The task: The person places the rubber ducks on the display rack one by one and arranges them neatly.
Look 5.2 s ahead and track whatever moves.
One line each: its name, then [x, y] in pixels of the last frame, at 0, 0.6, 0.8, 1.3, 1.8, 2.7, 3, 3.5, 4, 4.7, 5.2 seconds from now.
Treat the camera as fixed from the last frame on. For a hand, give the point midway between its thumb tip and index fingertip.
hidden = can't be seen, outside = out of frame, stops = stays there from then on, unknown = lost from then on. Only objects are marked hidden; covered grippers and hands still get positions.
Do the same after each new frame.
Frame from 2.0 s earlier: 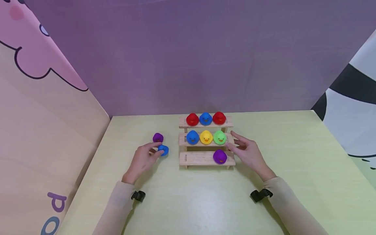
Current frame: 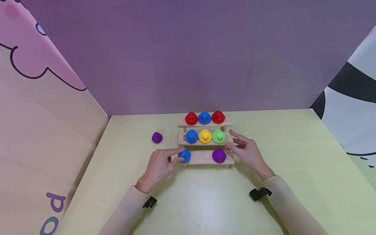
blue rubber duck: [184, 155] [194, 155] [198, 156] [203, 156] stops
left hand: [191, 153] [201, 154] [205, 154] [211, 154] [213, 154] [209, 154] [203, 154] [192, 150] [180, 146] [167, 136] [166, 135]

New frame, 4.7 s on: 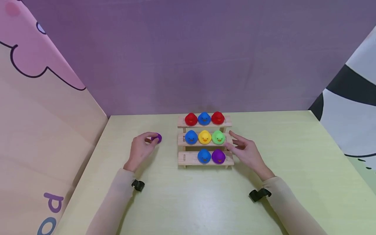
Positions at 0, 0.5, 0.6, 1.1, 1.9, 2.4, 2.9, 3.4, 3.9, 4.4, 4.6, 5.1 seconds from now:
purple rubber duck: [156, 138] [157, 138] [157, 138] [156, 138] [162, 141] [165, 143] [170, 148] [174, 153] [183, 157] [190, 156] stops
left hand: [167, 137] [165, 136] [165, 136] [165, 136] [170, 139] [174, 142] [178, 147] [182, 152] [190, 155] [198, 155] stops

